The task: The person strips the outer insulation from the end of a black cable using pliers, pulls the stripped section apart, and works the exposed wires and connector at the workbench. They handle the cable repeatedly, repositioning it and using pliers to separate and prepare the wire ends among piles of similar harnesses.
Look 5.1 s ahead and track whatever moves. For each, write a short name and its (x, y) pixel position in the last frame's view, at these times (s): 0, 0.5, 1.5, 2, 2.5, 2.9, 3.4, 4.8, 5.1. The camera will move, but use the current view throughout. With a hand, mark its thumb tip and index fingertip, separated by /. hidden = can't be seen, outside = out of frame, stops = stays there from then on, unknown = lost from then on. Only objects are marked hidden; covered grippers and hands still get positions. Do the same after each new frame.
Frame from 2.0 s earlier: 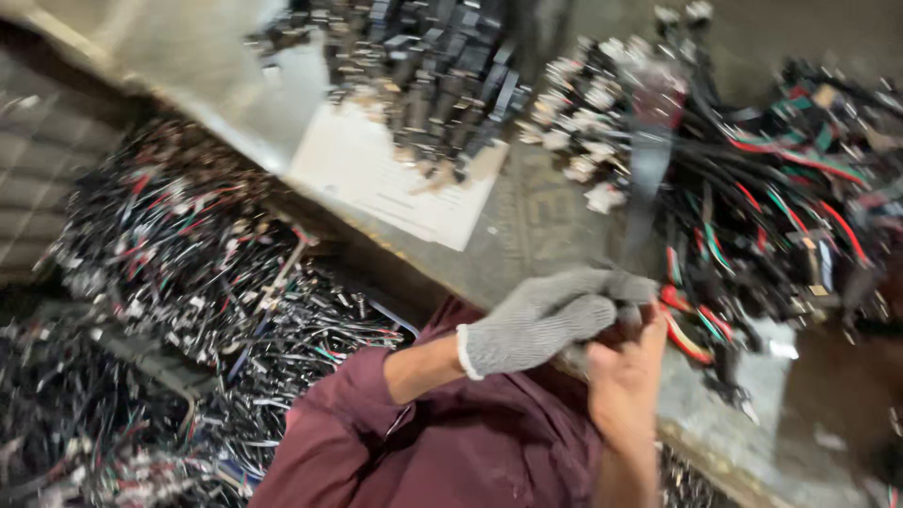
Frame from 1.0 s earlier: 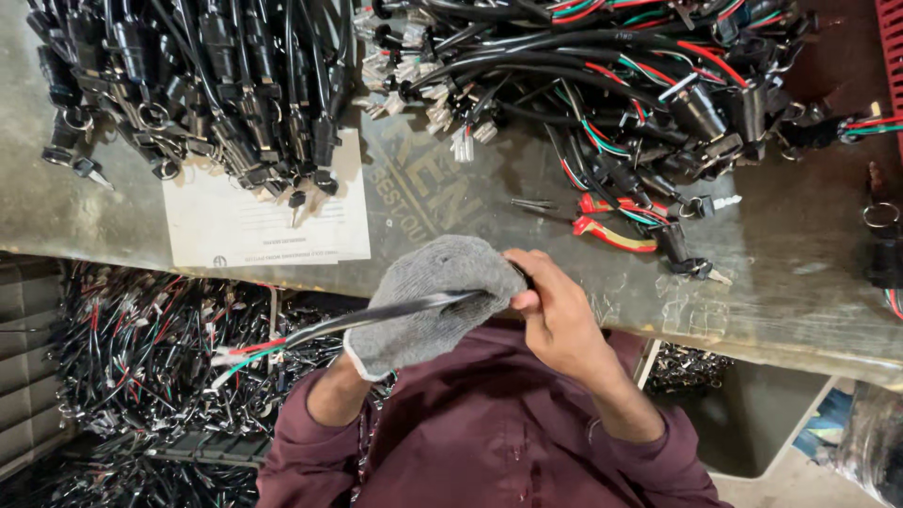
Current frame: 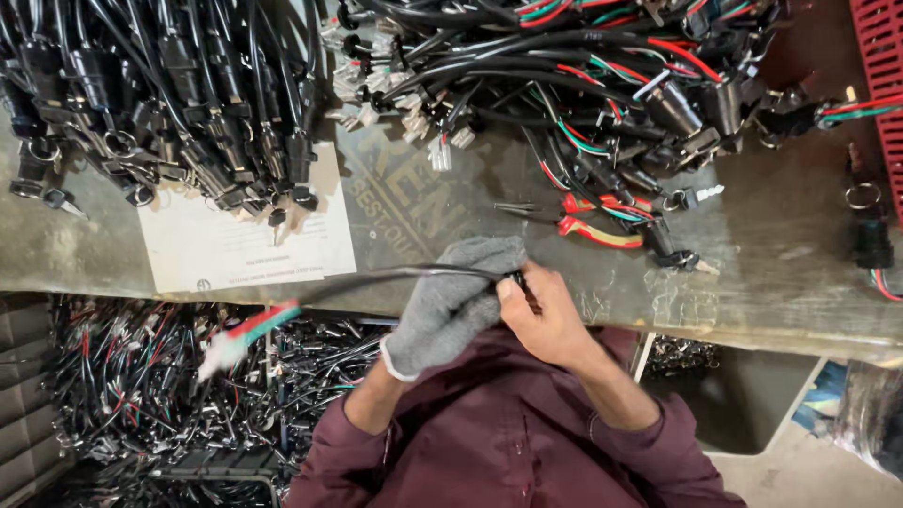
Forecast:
red and yellow pliers: (578, 219) (578, 219) (578, 219) (633, 243) (527, 288) (517, 289) (529, 290) (548, 197) (548, 197)
black key switch with cable: (416, 271) (433, 206) (472, 186) (554, 224) (566, 220) (557, 220) (568, 220) (240, 4) (117, 1)
left hand: (501, 308)/(512, 264) (494, 306)/(507, 290) (448, 282)/(461, 256) (489, 285)/(518, 257) (476, 302)/(478, 239) (506, 334)/(483, 257) (476, 309)/(471, 252) (294, 129)/(281, 118) (241, 117)/(209, 66)
right hand: (504, 286)/(494, 278) (501, 317)/(499, 279) (556, 210)/(603, 150) (558, 281)/(556, 263) (499, 278)/(531, 260) (511, 294)/(513, 263) (525, 302)/(544, 277) outside outside

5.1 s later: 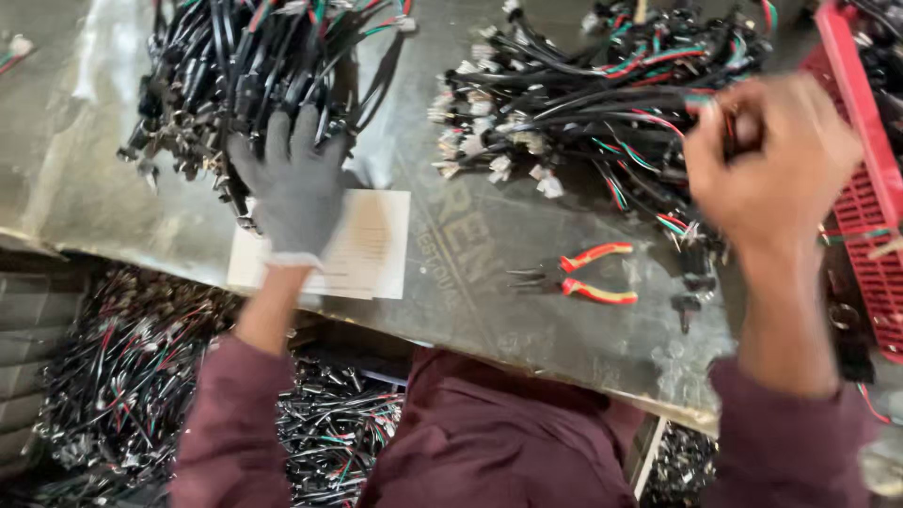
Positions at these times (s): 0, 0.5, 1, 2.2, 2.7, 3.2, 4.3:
black key switch with cable: (317, 85) (350, 98) (350, 98) hidden hidden hidden hidden
black key switch with cable: (713, 110) (510, 313) (674, 387) (537, 265) (470, 305) (485, 265) (493, 244)
left hand: (356, 171)/(349, 134) (528, 387)/(531, 370) (537, 343)/(547, 316) (523, 319)/(545, 307) (541, 333)/(537, 286) (544, 338)/(545, 296) (531, 324)/(545, 292)
right hand: (706, 126)/(723, 126) (542, 293)/(516, 293) (585, 380)/(581, 365) (582, 284)/(581, 269) (564, 340)/(567, 310) (556, 342)/(552, 320) (541, 328)/(555, 316)

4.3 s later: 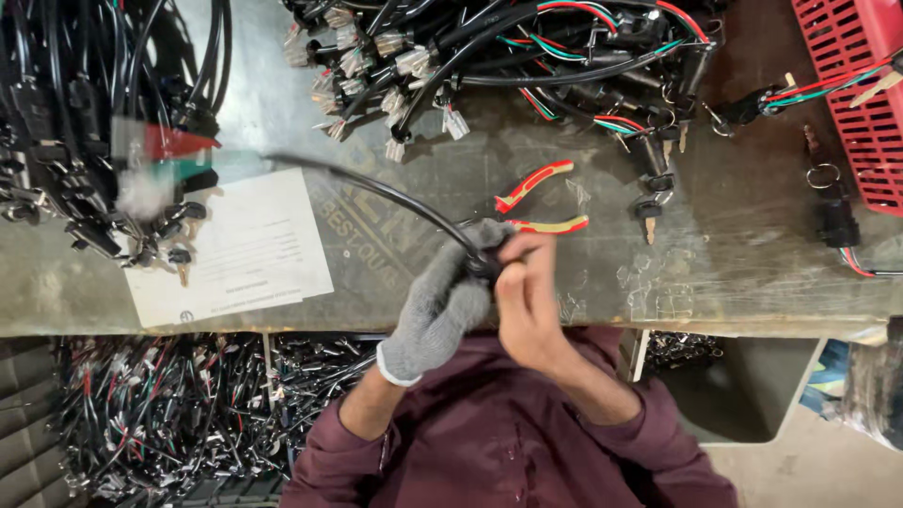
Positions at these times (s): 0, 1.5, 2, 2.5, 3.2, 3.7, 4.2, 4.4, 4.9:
red and yellow pliers: (525, 206) (500, 298) (499, 295) (504, 302) (511, 304) (499, 281) (501, 280) (508, 219) (514, 204)
black key switch with cable: (409, 202) (536, 218) (546, 229) (540, 218) (528, 224) (538, 228) (538, 202) (260, 230) (126, 77)
left hand: (469, 285)/(478, 243) (454, 328)/(458, 277) (481, 338)/(451, 278) (453, 315)/(451, 267) (478, 355)/(480, 282) (489, 364)/(491, 285) (463, 306)/(442, 244) (337, 248)/(266, 181) (492, 253)/(464, 186)
right hand: (488, 277)/(502, 257) (466, 304)/(499, 280) (488, 303)/(493, 278) (492, 314)/(512, 288) (485, 291)/(477, 271) (495, 289)/(493, 267) (500, 280)/(511, 252) (510, 222)/(534, 157) (680, 16)/(685, 27)

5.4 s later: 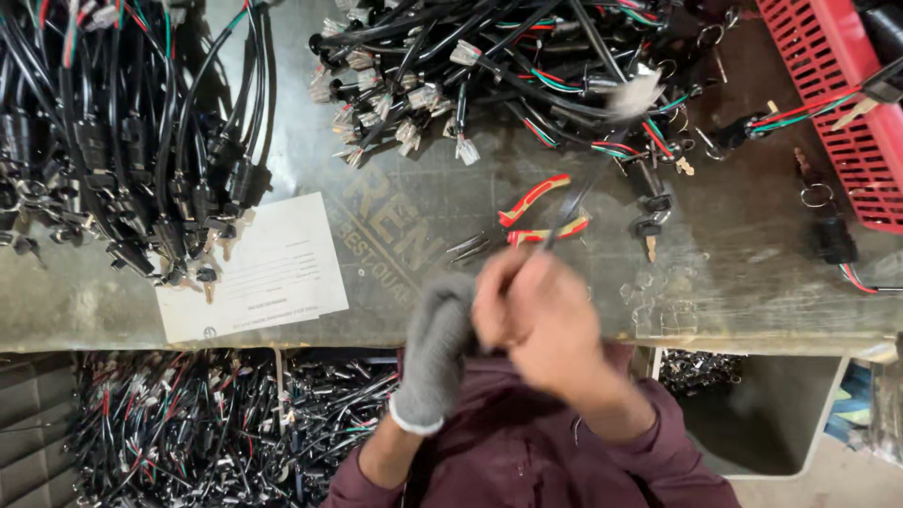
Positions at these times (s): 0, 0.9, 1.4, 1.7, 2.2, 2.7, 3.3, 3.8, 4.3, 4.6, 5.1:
red and yellow pliers: (522, 223) (522, 223) (522, 223) (522, 223) (522, 223) (522, 223) (522, 223) (522, 223) (580, 286) (520, 309) (508, 300)
black key switch with cable: (553, 237) (527, 340) (446, 234) (405, 287) (387, 320) (401, 279) (386, 377) (398, 217) (520, 241) (544, 235) (483, 239)
left hand: (473, 335)/(478, 306) (547, 403)/(560, 396) (467, 275)/(460, 273) (444, 292)/(443, 274) (482, 323)/(444, 274) (489, 314)/(470, 286) (487, 377)/(493, 344) (435, 282)/(454, 258) (473, 322)/(493, 295) (488, 349)/(485, 310) (493, 340)/(461, 278)
right hand: (489, 323)/(490, 322) (703, 360)/(601, 412) (591, 201)/(525, 199) (482, 316)/(479, 284) (501, 312)/(486, 281) (495, 302)/(488, 296) (501, 366)/(466, 347) (483, 322)/(498, 251) (527, 301)/(525, 274) (498, 303)/(512, 280) (509, 311)/(509, 279)

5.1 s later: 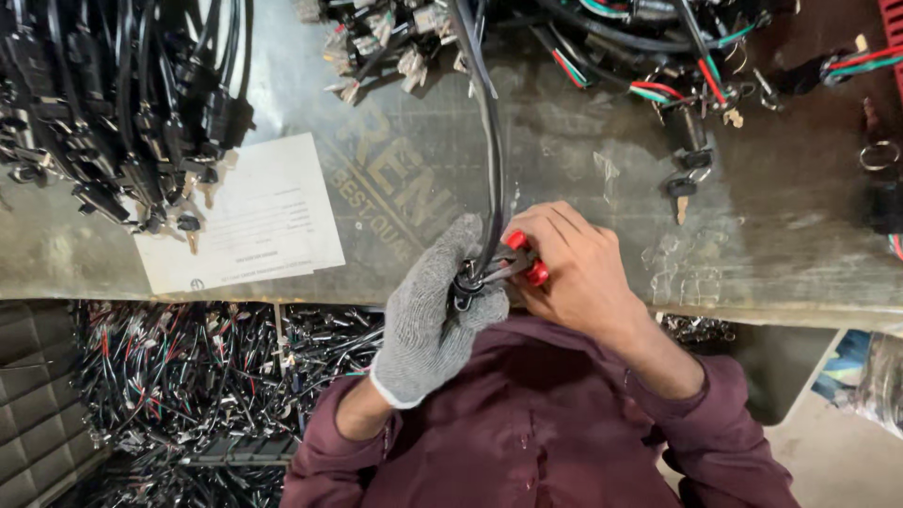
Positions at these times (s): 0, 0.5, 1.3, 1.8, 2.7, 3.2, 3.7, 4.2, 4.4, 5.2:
red and yellow pliers: (519, 260) (539, 276) (526, 271) (554, 182) stops
black key switch with cable: (495, 190) (529, 184) (566, 199) (157, 96) hidden hidden hidden hidden hidden hidden
black key switch with cable: hidden hidden hidden hidden (507, 328) (527, 299) (516, 185) (402, 265) (401, 272) (429, 185)
left hand: (500, 301)/(468, 234) (477, 294)/(472, 237) (496, 328)/(492, 252) (319, 223)/(196, 164) (497, 300)/(502, 269) (594, 359)/(609, 327) (455, 239)/(494, 215) (479, 281)/(469, 249) (505, 276)/(485, 248) (504, 287)/(520, 242)
right hand: (517, 269)/(519, 235) (540, 277)/(548, 258) (495, 281)/(515, 258) (638, 71)/(695, 39) (496, 343)/(509, 325) (677, 350)/(612, 341) (581, 193)/(570, 164) (521, 259)/(519, 222) (525, 263)/(519, 231) (512, 272)/(488, 259)

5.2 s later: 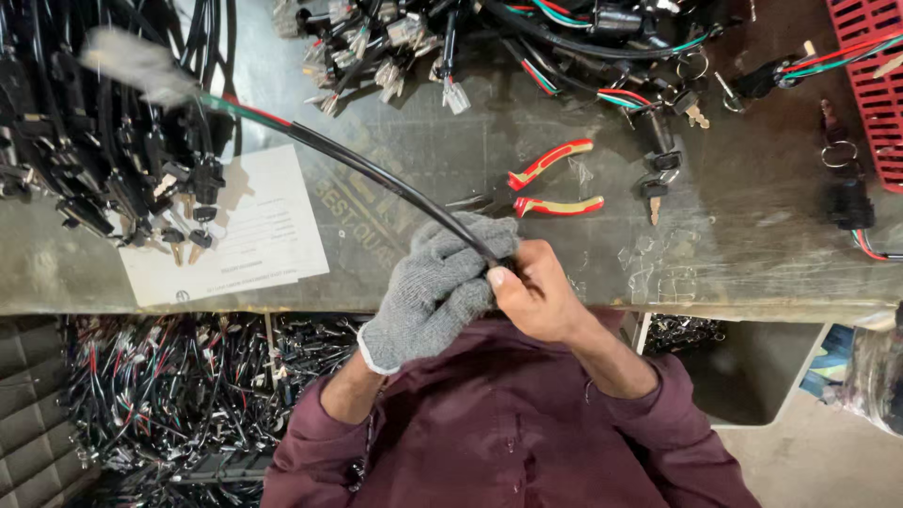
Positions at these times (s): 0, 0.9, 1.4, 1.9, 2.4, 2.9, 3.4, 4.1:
red and yellow pliers: (533, 190) (533, 190) (533, 190) (533, 190) (550, 286) (518, 265) (518, 280) (524, 287)
black key switch with cable: (409, 195) (527, 170) (563, 219) (468, 169) (532, 192) (539, 211) (540, 205) (543, 196)
left hand: (484, 293)/(499, 249) (487, 280)/(477, 201) (454, 273)/(472, 220) (438, 257)/(455, 245) (462, 291)/(472, 252) (455, 297)/(484, 261) (484, 305)/(453, 241) (469, 306)/(461, 250)
right hand: (494, 278)/(471, 267) (519, 246)/(509, 224) (515, 251)/(490, 229) (495, 224)/(534, 151) (568, 245)/(548, 231) (501, 267)/(515, 241) (506, 288)/(524, 258) (527, 290)/(541, 270)

